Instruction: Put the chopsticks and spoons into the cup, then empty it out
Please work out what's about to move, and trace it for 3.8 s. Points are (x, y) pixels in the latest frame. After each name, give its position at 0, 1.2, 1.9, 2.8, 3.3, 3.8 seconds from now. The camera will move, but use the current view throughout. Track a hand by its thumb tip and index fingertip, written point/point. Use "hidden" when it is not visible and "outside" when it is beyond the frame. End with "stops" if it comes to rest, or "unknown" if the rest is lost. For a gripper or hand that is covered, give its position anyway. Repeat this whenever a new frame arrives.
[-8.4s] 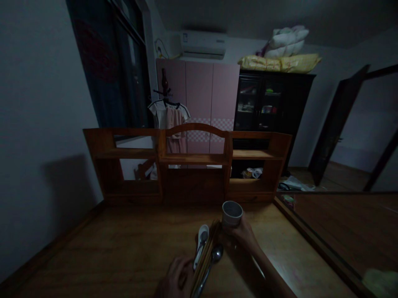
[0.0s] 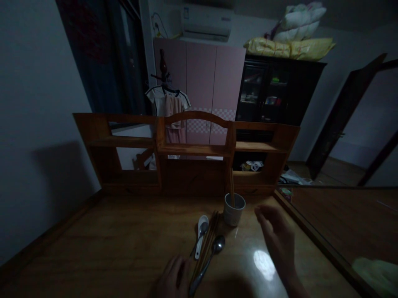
pair of wooden chopsticks: (206, 243) (206, 243) (206, 243) hidden hidden (240, 255)
right hand: (257, 212)/(259, 209) (238, 248)/(234, 250) (239, 249)/(235, 252) (238, 250)/(234, 253) (232, 247)/(226, 246) (244, 253)/(239, 245)

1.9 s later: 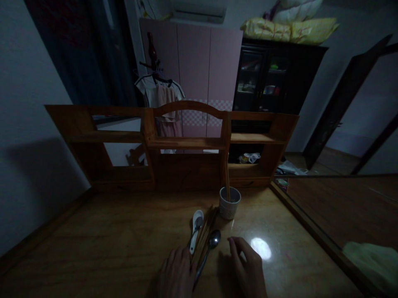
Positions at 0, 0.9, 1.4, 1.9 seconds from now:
pair of wooden chopsticks: (203, 233) hidden hidden (234, 249)
right hand: (233, 244)/(229, 247) (232, 244)/(229, 248) (225, 245)/(219, 243) (236, 253)/(231, 244)

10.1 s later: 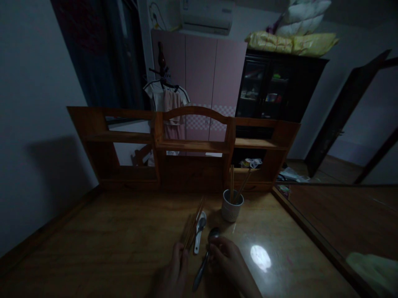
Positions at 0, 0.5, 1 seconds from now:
pair of wooden chopsticks: hidden (202, 224) (230, 233)
right hand: (211, 245)/(209, 245) (210, 232)/(206, 238) (230, 231)/(227, 231)

